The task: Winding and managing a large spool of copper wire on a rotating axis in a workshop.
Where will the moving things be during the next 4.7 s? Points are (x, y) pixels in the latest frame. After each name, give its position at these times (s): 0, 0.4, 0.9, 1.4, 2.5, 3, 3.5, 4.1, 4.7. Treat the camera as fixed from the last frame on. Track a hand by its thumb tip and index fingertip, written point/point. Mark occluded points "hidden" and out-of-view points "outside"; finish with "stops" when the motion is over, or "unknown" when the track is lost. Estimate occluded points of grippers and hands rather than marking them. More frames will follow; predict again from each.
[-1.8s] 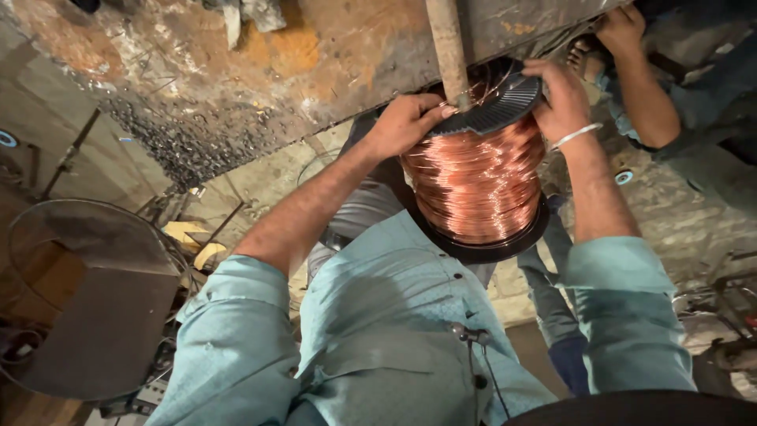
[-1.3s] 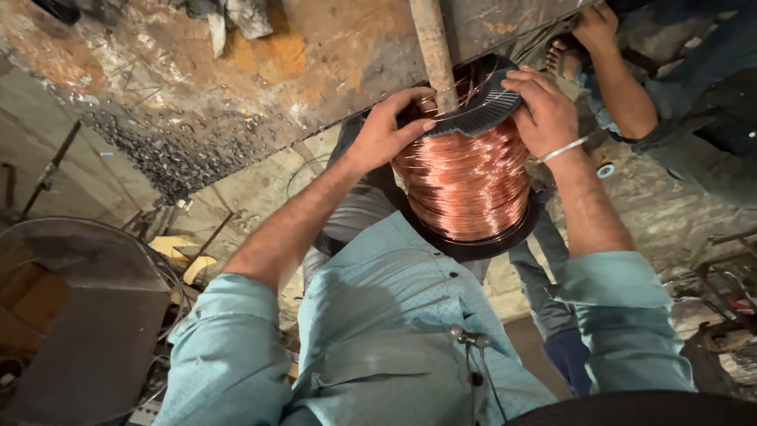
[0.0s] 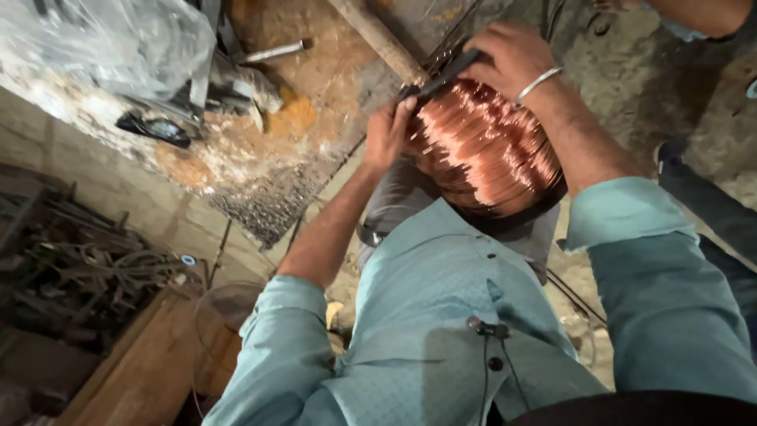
copper wire spool: (485, 148) (487, 144) (474, 144) (471, 148) (469, 162) (467, 169) (463, 169) (465, 166) (472, 169)
small black plastic flange fragment: (409, 93) (405, 94) (379, 102) (274, 107) (230, 139) stops
broken black plastic flange ring: (453, 69) (455, 66) (455, 69) (454, 72) (457, 90) (459, 93) (459, 91) stops
left hand: (409, 93)/(408, 105) (411, 100)/(416, 100) (400, 106)/(406, 114) (306, 100)/(322, 109) (376, 143)/(382, 131) (392, 145)/(385, 138) (385, 145)/(373, 132) (383, 143)/(376, 132) (394, 140)/(398, 138)
right hand: (464, 78)/(473, 54) (467, 66)/(481, 48) (484, 65)/(472, 48) (487, 52)/(465, 50) (493, 70)/(466, 62) (498, 70)/(468, 62) (492, 64)/(467, 62) (486, 65)/(467, 57) (505, 56)/(483, 49)

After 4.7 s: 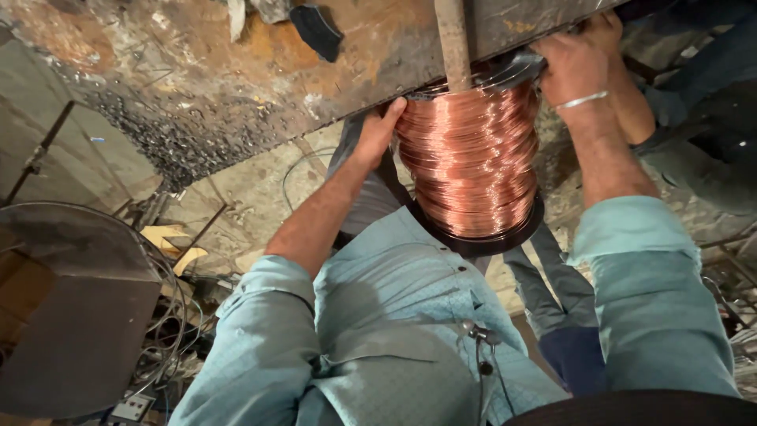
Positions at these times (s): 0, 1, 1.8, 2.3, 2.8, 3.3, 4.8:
copper wire spool: (470, 162) (459, 181) (457, 179) (461, 189) (464, 192) (472, 199) (467, 199)
broken black plastic flange ring: (494, 76) (496, 108) (489, 94) (496, 102) (499, 106) (511, 111) (506, 110)
left hand: (400, 101)/(396, 99) (372, 77)/(380, 68) (383, 68)/(391, 57) (379, 84)/(385, 75) (387, 103)/(385, 92) unknown
right hand: (552, 65)/(537, 48) (548, 93)/(528, 77) (537, 82)/(521, 62) (543, 81)/(535, 70) (563, 82)/(545, 70) (550, 94)/(555, 70) (508, 99)/(501, 99)

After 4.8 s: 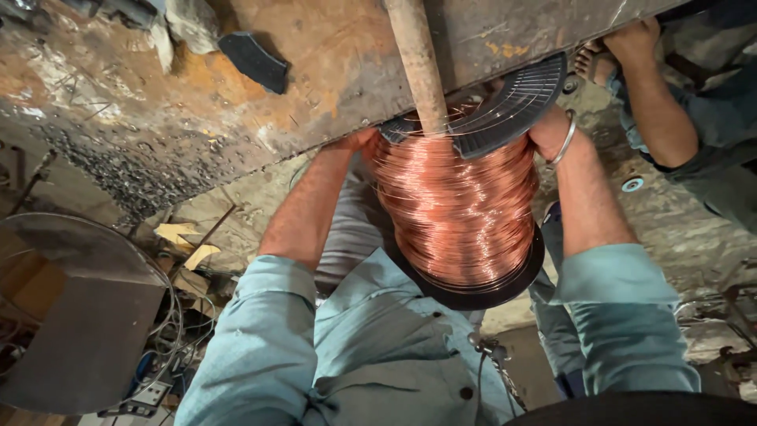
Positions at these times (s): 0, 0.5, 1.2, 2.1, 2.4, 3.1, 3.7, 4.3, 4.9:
copper wire spool: (459, 211) (457, 210) (453, 228) (456, 235) (450, 235) (455, 226) (445, 219) (433, 218) (421, 220)
broken black plastic flange ring: (503, 116) (496, 107) (477, 126) (472, 126) (465, 132) (445, 134) (413, 154) (403, 156) (432, 153)
right hand: (504, 104)/(497, 104) (503, 103)/(493, 99) (502, 130)/(490, 121) (487, 137)/(478, 127) (488, 134)/(480, 129) (524, 99)/(502, 95) (507, 126)/(488, 127) (520, 98)/(532, 83) (514, 165)/(510, 138)

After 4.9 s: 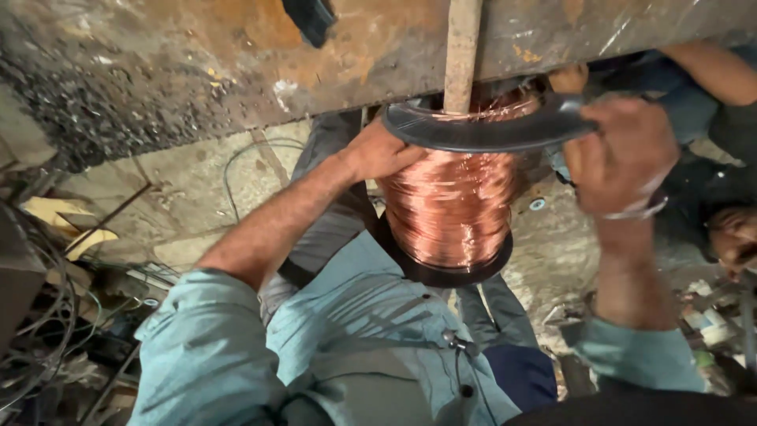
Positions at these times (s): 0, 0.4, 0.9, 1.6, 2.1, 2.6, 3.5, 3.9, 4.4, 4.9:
copper wire spool: (452, 195) (450, 188) (441, 188) (446, 183) (446, 186) (444, 187) (450, 182) (466, 177) (456, 167) (455, 157)
broken black plastic flange ring: (487, 128) (476, 116) (463, 135) (470, 143) (477, 137) (479, 137) (472, 152) (508, 188) hidden hidden
left hand: (426, 149)/(437, 132) (424, 146)/(426, 138) (414, 146)/(420, 134) (409, 146)/(420, 126) (405, 134)/(408, 126) (407, 133)/(403, 110) (416, 158)/(415, 151) (419, 156)/(426, 122) (408, 121)/(413, 112) (401, 93)/(404, 97)
right hand: (578, 143)/(583, 117) (564, 129)/(564, 83) (489, 168)/(472, 155) (527, 186)/(505, 175) (504, 198)/(493, 157) (471, 189)/(454, 148) (449, 200)/(435, 172) (538, 238)/(506, 227) unknown

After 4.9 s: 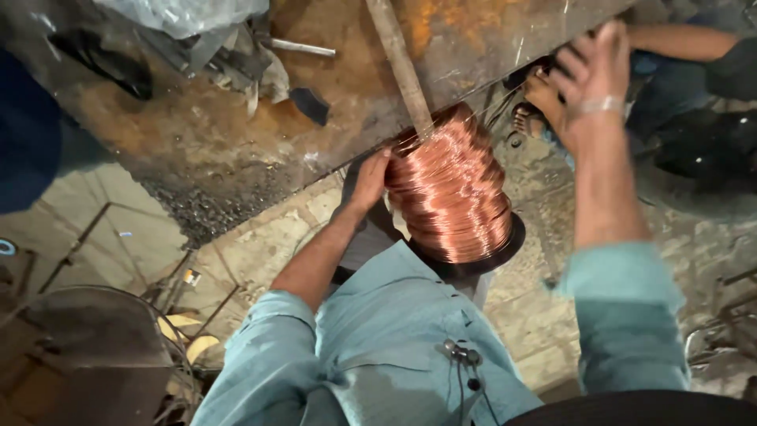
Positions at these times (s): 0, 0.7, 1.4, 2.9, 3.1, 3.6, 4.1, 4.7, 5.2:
copper wire spool: (450, 192) (448, 185) (426, 183) (452, 182) (455, 183) (457, 187) (460, 188) (460, 182) (474, 192)
left hand: (386, 152)/(393, 156) (369, 150)/(388, 143) (349, 141)/(364, 139) (394, 193)/(413, 184) (393, 181)/(421, 180) (363, 197)/(364, 196) (398, 174)/(421, 170) (379, 157)/(385, 155) (385, 159)/(397, 156)
right hand: (617, 29)/(610, 27) (502, 81)/(499, 79) (422, 158)/(441, 126) (498, 123)/(490, 132) (513, 142)/(505, 146) (529, 128)/(507, 140) (520, 158)/(501, 166) (503, 88)/(484, 98) (506, 183)/(525, 158)

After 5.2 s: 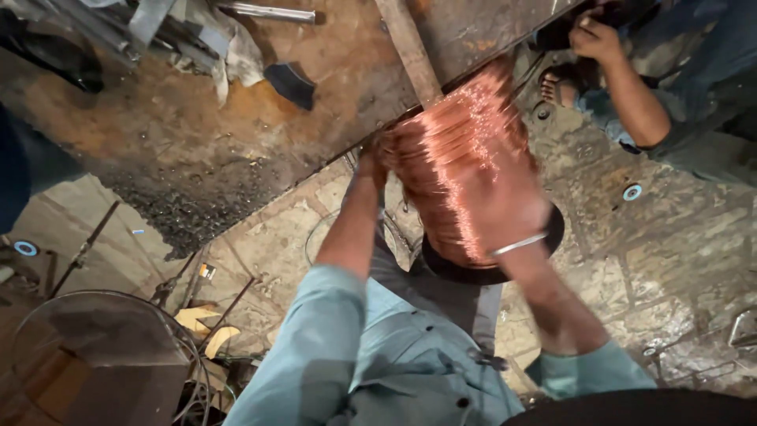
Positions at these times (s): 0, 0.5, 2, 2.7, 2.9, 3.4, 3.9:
copper wire spool: (464, 166) (490, 173) (479, 177) (483, 182) (488, 173) (482, 168) (488, 163)
left hand: (375, 134)/(389, 130) (394, 137)/(411, 126) (378, 134)/(392, 128) (420, 159)/(450, 153) (412, 157)/(434, 151) (421, 194)/(431, 185) (423, 174)/(431, 169)
right hand: (481, 156)/(505, 126) (530, 54)/(515, 59) (460, 161)/(492, 125) (529, 120)/(539, 112) (488, 167)/(536, 137) (536, 114)/(523, 119) (530, 184)/(552, 159)

